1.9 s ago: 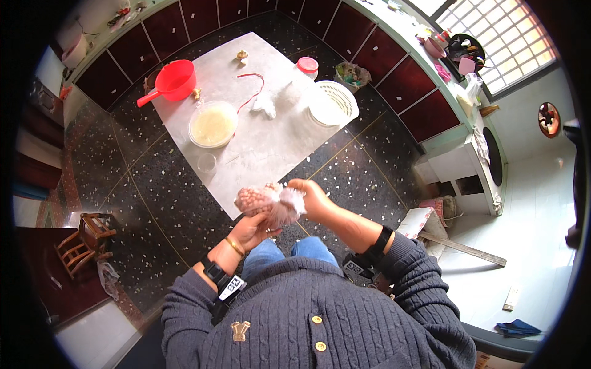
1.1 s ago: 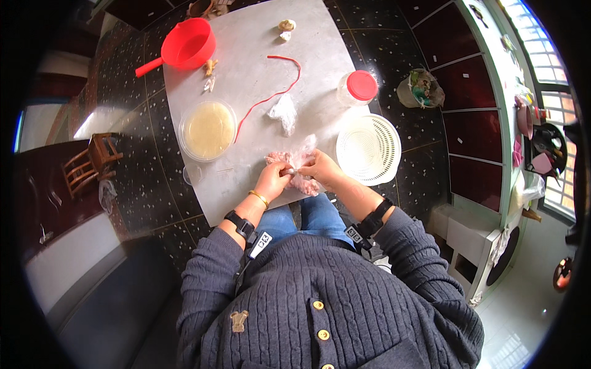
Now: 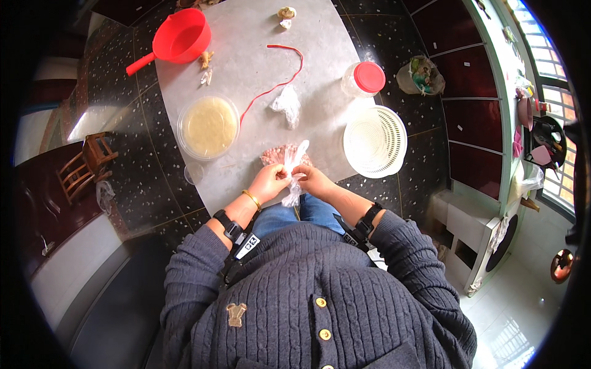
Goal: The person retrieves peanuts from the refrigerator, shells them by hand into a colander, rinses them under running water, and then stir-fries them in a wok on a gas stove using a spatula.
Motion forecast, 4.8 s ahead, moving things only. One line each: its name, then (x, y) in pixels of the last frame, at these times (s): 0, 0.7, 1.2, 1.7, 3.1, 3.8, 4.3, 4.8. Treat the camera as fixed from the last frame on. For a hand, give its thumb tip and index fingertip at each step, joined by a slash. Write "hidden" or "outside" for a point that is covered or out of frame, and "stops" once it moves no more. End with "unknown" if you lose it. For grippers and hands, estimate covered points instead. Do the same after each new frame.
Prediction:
clear plastic bag of peanuts: (287, 163) (295, 156) (295, 153) (288, 154) (296, 150) stops
left hand: (289, 179)/(285, 178) (278, 176)/(270, 179) (270, 162)/(271, 155) (247, 164)/(242, 161) (267, 172)/(274, 161) (291, 178)/(294, 174) (292, 177)/(294, 173) (293, 172)/(297, 171)
right hand: (297, 185)/(292, 177) (329, 153)/(327, 150) (316, 175)/(307, 169) (305, 171)/(301, 166) (291, 173)/(291, 170) (303, 174)/(297, 176) (299, 178)/(299, 177) (302, 176)/(302, 173)

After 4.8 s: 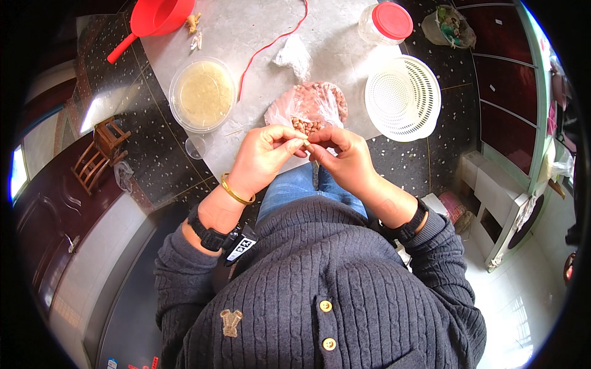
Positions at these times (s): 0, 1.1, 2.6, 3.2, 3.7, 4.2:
single peanut: hidden hidden (295, 126) (328, 145) (334, 152) (334, 153)
left hand: (300, 143)/(305, 140) (300, 139)/(306, 135) (257, 142)/(253, 140) (327, 151)/(328, 162) (336, 157)/(331, 171) (334, 161)/(339, 168)
right hand: (312, 146)/(312, 142) (312, 138)/(308, 137) (298, 130)/(297, 127) (332, 150)/(327, 146) (340, 158)/(336, 151) (339, 156)/(335, 151)

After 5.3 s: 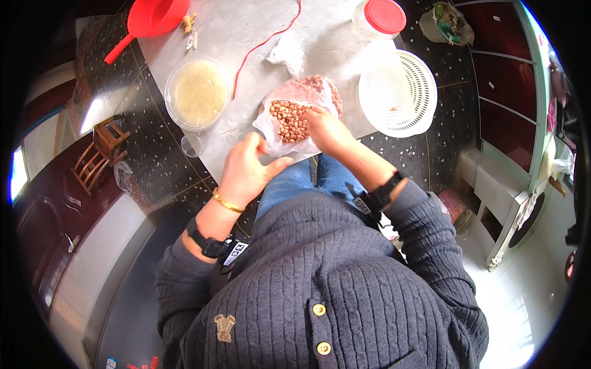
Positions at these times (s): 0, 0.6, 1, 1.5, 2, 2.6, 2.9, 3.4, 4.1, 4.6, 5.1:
handful of peanuts: hidden hidden (312, 120) (387, 100) (385, 88) stops
left hand: (283, 152)/(260, 151) (202, 127)/(243, 119) (211, 122)/(249, 119) (284, 141)/(276, 135) (289, 140)/(284, 137) (271, 148)/(269, 148) (273, 150)/(274, 149) (281, 147)/(283, 145) (245, 152)/(243, 150) stops
right hand: (310, 121)/(307, 114) (297, 104)/(291, 105) (310, 103)/(298, 105) (393, 91)/(384, 88) (358, 130)/(353, 133) (338, 103)/(348, 89) (342, 110)/(344, 109) (309, 127)/(307, 122) (299, 122)/(292, 116) (290, 104)/(277, 111) (297, 106)/(282, 113)

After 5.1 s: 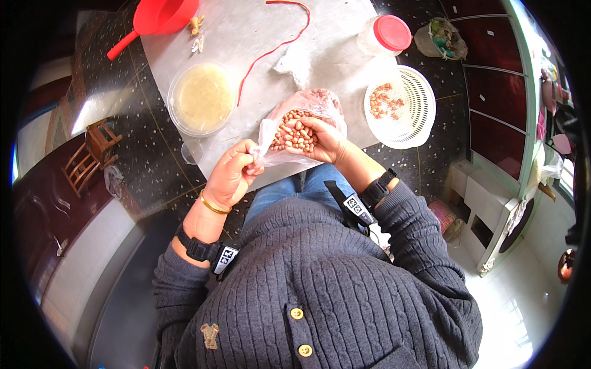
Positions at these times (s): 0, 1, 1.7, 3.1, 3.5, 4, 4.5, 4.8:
single peanut: hidden hidden hidden hidden hidden hidden (378, 110) (353, 134)
handful of peanuts: (301, 137) (392, 101) (392, 101) hidden hidden hidden hidden hidden
left hand: (253, 160)/(253, 156) (256, 157)/(254, 158) (255, 165)/(254, 164) (254, 153)/(261, 147) (258, 153)/(258, 153) (262, 156)/(262, 154) (262, 156)/(266, 153) (288, 145)/(281, 140)
right hand: (304, 117)/(289, 123) (386, 120)/(376, 120) (278, 137)/(275, 127) (398, 109)/(393, 104) (377, 120)/(378, 121) (376, 113)/(377, 115) (378, 112)/(378, 112) (356, 135)/(355, 132)

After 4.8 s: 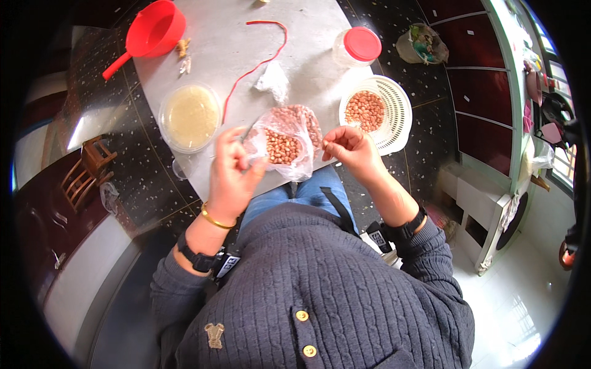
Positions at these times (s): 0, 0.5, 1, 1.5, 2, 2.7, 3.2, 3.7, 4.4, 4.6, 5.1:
single peanut: (325, 144) (284, 159) (275, 182) (277, 189) hidden hidden hidden hidden hidden hidden hidden
handful of peanuts: hidden hidden hidden hidden hidden hidden hidden hidden (273, 156) (276, 151) (371, 120)
left hand: (263, 158)/(257, 154) (282, 158)/(284, 176) (275, 184)/(283, 194) (273, 195)/(281, 205) (326, 190)/(328, 195) (452, 172)/(457, 165) (395, 154)/(398, 142) (252, 152)/(232, 150) (248, 165)/(252, 167) (252, 162)/(255, 164) (252, 158)/(254, 161)
right hand: (328, 145)/(327, 142) (289, 169)/(286, 158) (281, 185)/(277, 176) (285, 191)/(281, 185) (363, 146)/(365, 139) (444, 145)/(440, 145) (451, 95)/(444, 92) (311, 155)/(304, 155) (266, 148)/(265, 156) (270, 136)/(262, 144) (372, 106)/(363, 107)

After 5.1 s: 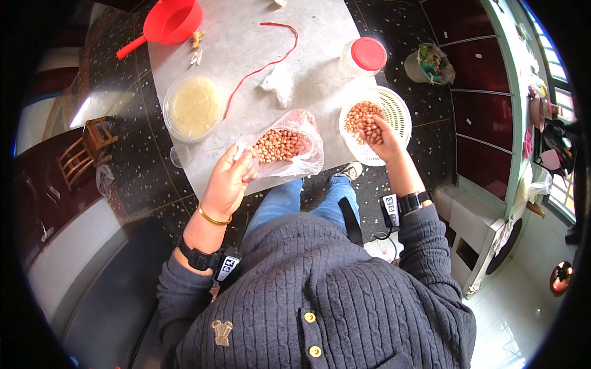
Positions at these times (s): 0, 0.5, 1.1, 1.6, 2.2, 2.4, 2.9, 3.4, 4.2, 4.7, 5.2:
clear plastic bag of peanuts: (286, 145) (280, 147) (278, 146) (280, 147) (282, 151) (281, 149) (277, 148) (283, 149) (279, 151) (281, 147) (275, 159)
left hand: (248, 151)/(250, 154) (248, 161)/(252, 162) (251, 167)/(253, 168) (248, 163)/(251, 165) (246, 169)/(248, 166) (245, 169)/(248, 168) (245, 168)/(248, 168) (242, 163)/(244, 160) (229, 175)/(230, 174) (246, 180)/(253, 168) (232, 183)/(240, 176)
right hand: (373, 117)/(364, 117) (292, 148)/(289, 148) (266, 154)/(265, 154) (287, 132)/(274, 142) (326, 131)/(318, 132) (273, 141)/(273, 139) (273, 140)/(268, 143) (349, 124)/(333, 124) (319, 152)/(318, 145) (295, 159)/(281, 151) (322, 166)/(325, 159)

